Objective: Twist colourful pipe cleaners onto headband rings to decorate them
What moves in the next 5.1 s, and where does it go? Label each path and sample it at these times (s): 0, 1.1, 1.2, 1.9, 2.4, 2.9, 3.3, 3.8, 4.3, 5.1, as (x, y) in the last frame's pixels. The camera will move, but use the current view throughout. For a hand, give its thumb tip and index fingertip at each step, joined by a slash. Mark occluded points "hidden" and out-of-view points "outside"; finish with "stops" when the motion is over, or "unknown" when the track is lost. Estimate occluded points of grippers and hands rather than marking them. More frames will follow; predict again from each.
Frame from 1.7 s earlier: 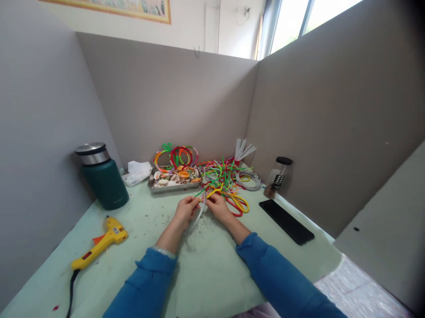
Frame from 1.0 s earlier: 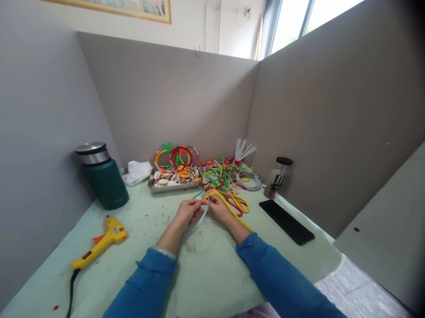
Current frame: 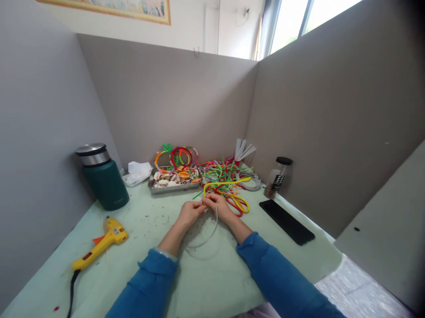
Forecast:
yellow pipe cleaner: (219, 184) (196, 187) (194, 193) (204, 195) (184, 182) (183, 180) (189, 181) (187, 176) (201, 176) (209, 176)
left hand: (208, 206)/(204, 214) (200, 203)/(200, 205) (200, 203)/(200, 207) (200, 203)/(201, 205) (203, 200)/(200, 206) (201, 201)/(199, 205) (202, 198)/(199, 202) (202, 199)/(199, 201) (209, 203)/(205, 207) (205, 198)/(202, 198)

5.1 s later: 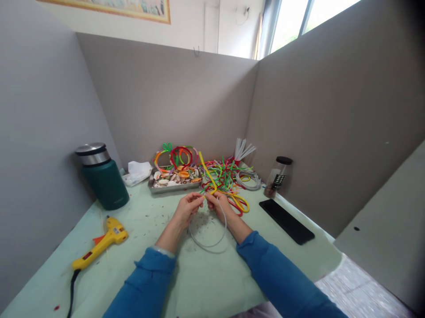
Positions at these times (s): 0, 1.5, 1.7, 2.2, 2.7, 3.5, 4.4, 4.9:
grey headband ring: (207, 223) (201, 219) (202, 219) (200, 218) (195, 209) (208, 218) (203, 217) (204, 218)
yellow pipe cleaner: (209, 176) (213, 181) (212, 181) (213, 183) (216, 193) (216, 185) (216, 188) (216, 191)
left hand: (205, 198)/(202, 198) (200, 197)/(197, 203) (200, 198)/(197, 205) (202, 198)/(198, 204) (194, 192)/(191, 198) (203, 200)/(200, 201) stops
right hand: (206, 194)/(209, 200) (207, 193)/(207, 195) (210, 191)/(208, 194) (211, 191)/(209, 193) (222, 186)/(223, 183) (204, 197)/(204, 197) (203, 201)/(201, 200) (201, 202)/(199, 200)

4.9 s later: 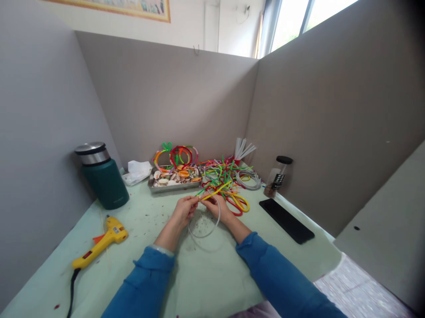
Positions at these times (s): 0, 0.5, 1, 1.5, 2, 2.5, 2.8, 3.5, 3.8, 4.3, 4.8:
grey headband ring: (204, 217) (201, 216) (202, 219) (203, 224) (202, 225) (202, 229) (204, 230) (208, 222) (207, 219) (204, 217) (203, 217)
yellow pipe cleaner: (216, 191) (215, 192) (218, 204) (216, 211) (215, 210) (217, 208) (219, 208) (222, 206) (218, 182) (213, 178) (212, 178)
left hand: (202, 197)/(197, 201) (202, 200)/(200, 202) (206, 205)/(203, 209) (207, 206)/(205, 213) (207, 205)/(205, 213) (206, 205)/(205, 211) (207, 202)/(205, 201) (206, 197)/(204, 197) (203, 195)/(201, 196) (200, 194)/(197, 196) (201, 196)/(198, 199)
right hand: (201, 201)/(199, 200) (203, 199)/(200, 199) (201, 203)/(201, 204) (202, 202)/(205, 203) (202, 201)/(204, 203) (203, 198)/(208, 203) (205, 197)/(208, 203) (207, 195)/(209, 199) (214, 189)/(211, 195) (202, 201)/(203, 202) (202, 199)/(203, 202)

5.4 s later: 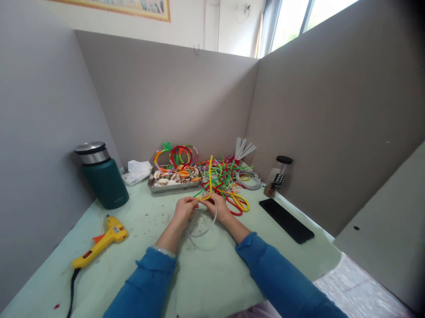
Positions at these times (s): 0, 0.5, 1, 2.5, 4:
yellow pipe cleaner: (211, 181) (209, 183) (211, 186) (208, 184) (194, 178)
left hand: (202, 198)/(198, 202) (204, 199)/(199, 204) (205, 201)/(201, 206) (204, 204)/(204, 211) (199, 200)/(200, 203)

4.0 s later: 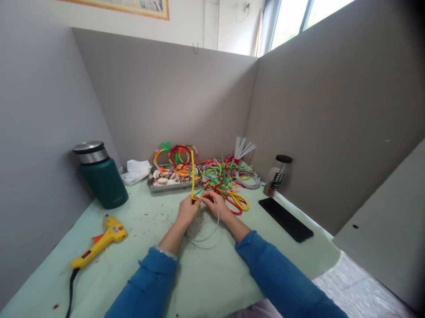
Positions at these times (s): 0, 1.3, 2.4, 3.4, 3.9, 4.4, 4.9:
yellow pipe cleaner: (193, 178) (199, 179) (206, 187) (212, 186) (223, 185) (228, 191) (217, 180)
left hand: (199, 200)/(200, 202) (201, 198)/(199, 206) (201, 197)/(198, 201) (202, 197)/(203, 197) (205, 196)/(207, 198) (206, 198)/(208, 199) (198, 193)/(197, 198)
right hand: (202, 199)/(202, 198) (202, 200)/(200, 200) (201, 201)/(200, 200) (205, 195)/(204, 196) (207, 192)/(205, 202) (208, 192)/(207, 198) (202, 199)/(202, 200)

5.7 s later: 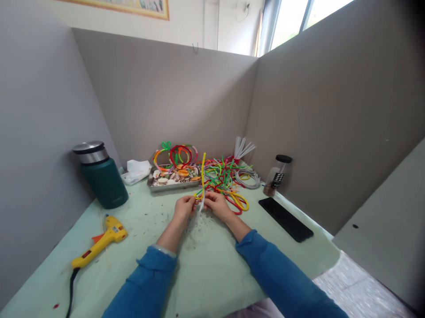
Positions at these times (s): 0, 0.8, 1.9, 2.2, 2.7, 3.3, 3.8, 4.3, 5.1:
grey headband ring: (201, 211) (204, 219) (202, 217) (203, 218) (204, 221) (204, 233) (205, 233) (209, 220) (207, 217)
yellow pipe cleaner: (203, 178) (215, 181) (204, 176) (205, 176) (214, 177) (225, 187) (223, 191) stops
left hand: (199, 194)/(198, 202) (203, 206)/(204, 212) (206, 199)/(204, 205) (206, 199)/(202, 204) (205, 197)/(203, 202) (210, 206)/(207, 211) (209, 204)/(204, 210) (203, 195)/(200, 197) (201, 195)/(196, 200)

